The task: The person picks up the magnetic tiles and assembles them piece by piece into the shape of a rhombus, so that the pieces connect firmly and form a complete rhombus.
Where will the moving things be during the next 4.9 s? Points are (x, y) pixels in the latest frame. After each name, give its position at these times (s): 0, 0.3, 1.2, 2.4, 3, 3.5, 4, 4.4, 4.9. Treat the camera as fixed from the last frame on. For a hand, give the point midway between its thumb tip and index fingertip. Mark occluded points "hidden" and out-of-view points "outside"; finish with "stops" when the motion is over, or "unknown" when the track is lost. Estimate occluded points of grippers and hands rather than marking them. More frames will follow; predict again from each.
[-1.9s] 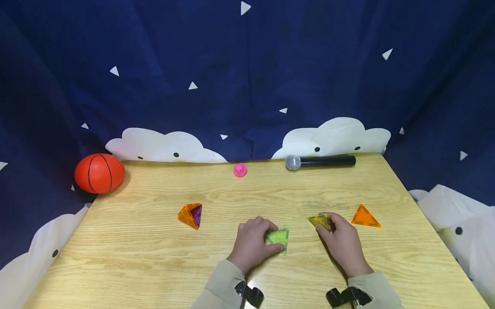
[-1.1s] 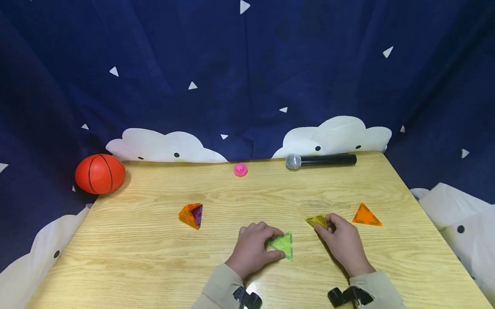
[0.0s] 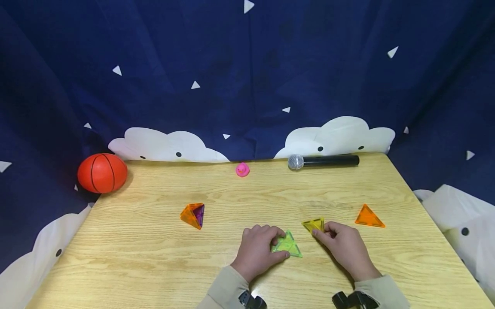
green triangular magnetic tile: (288, 246) (288, 247) (289, 246) (295, 255) (300, 262) (300, 250) stops
yellow triangular magnetic tile: (315, 226) (313, 227) (302, 234) (294, 238) (289, 247) stops
right hand: (319, 233) (319, 235) (309, 244) (301, 241) (298, 245) (295, 244) (313, 229) (327, 218) (343, 207)

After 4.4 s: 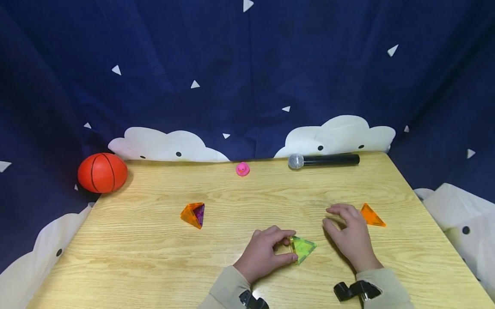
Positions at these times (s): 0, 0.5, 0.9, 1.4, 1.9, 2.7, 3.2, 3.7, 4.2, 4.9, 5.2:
green triangular magnetic tile: (303, 249) (303, 248) (304, 248) (304, 248) (303, 248) (303, 248) (303, 247) (303, 248) (307, 242) (313, 242) (317, 251)
orange triangular magnetic tile: (371, 217) (371, 217) (366, 218) (360, 219) (359, 219) (351, 228) (352, 229) (350, 233) (348, 226) (331, 235) (330, 235)
right hand: (327, 217) (343, 206) (344, 212) (354, 212) (367, 219) (353, 229) (356, 223) (352, 232) (349, 229) (332, 236) (330, 239)

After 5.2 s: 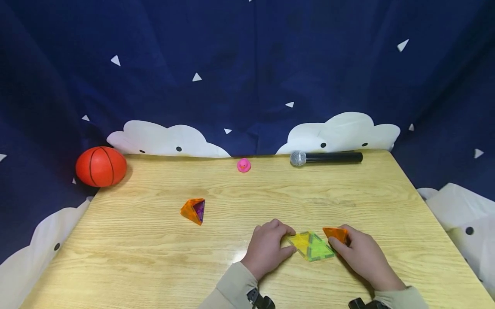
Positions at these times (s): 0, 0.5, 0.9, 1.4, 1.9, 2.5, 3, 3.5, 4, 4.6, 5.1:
green triangular magnetic tile: (319, 250) (321, 251) (320, 251) (319, 251) (318, 251) (305, 250) (306, 253) (305, 253) (303, 248) (304, 256) (300, 255)
orange triangular magnetic tile: (336, 235) (335, 234) (332, 237) (329, 236) (326, 234) (317, 240) (314, 242) (313, 243) (313, 246) (313, 255) (311, 254)
left hand: (297, 241) (297, 242) (296, 242) (295, 243) (298, 238) (301, 234) (306, 239) (308, 240) (312, 245) (306, 243) (299, 236)
right hand: (332, 238) (332, 235) (329, 239) (327, 238) (325, 237) (315, 244) (312, 247) stops

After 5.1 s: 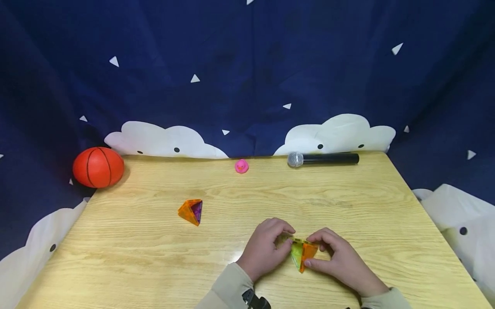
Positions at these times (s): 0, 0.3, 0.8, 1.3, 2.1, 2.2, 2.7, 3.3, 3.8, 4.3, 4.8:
green triangular magnetic tile: (297, 255) (296, 253) (295, 251) (295, 251) (293, 248) (291, 246) (288, 241) (287, 238) (285, 235) (284, 236) (279, 236)
yellow triangular magnetic tile: (299, 242) (298, 241) (298, 240) (298, 240) (298, 238) (298, 236) (295, 232) (293, 230) (293, 228) (292, 229) (286, 229)
orange triangular magnetic tile: (308, 254) (306, 254) (306, 253) (306, 254) (304, 252) (301, 250) (296, 247) (294, 244) (293, 241) (292, 241) (287, 242)
orange and purple magnetic tile pyramid: (192, 211) (192, 211) (192, 211) (192, 211) (196, 211) (198, 212) (215, 212) (224, 215) (233, 220) (239, 224) (240, 226)
left hand: (295, 236) (272, 218) (230, 201) (207, 198) (198, 202) (202, 203) (211, 214) (231, 212) (238, 218) (244, 224) (244, 225)
right hand: (307, 250) (307, 250) (307, 250) (307, 250) (306, 249) (305, 248) (303, 245) (294, 241) (293, 238) (293, 238) (296, 241)

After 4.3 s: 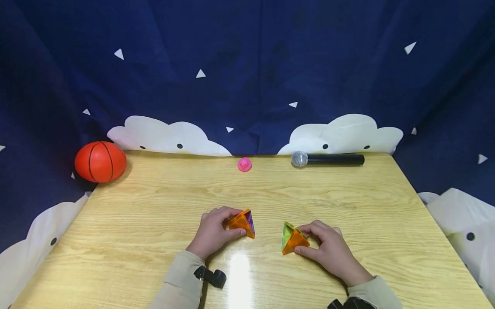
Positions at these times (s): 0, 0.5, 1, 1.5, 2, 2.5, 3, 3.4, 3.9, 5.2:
orange and purple magnetic tile pyramid: (243, 223) (244, 225) (247, 225) (255, 226) (256, 227) (257, 227) (261, 230) (264, 234) stops
left hand: (246, 223) (246, 224) (246, 225) (244, 227) (249, 224) (251, 226) (256, 230) stops

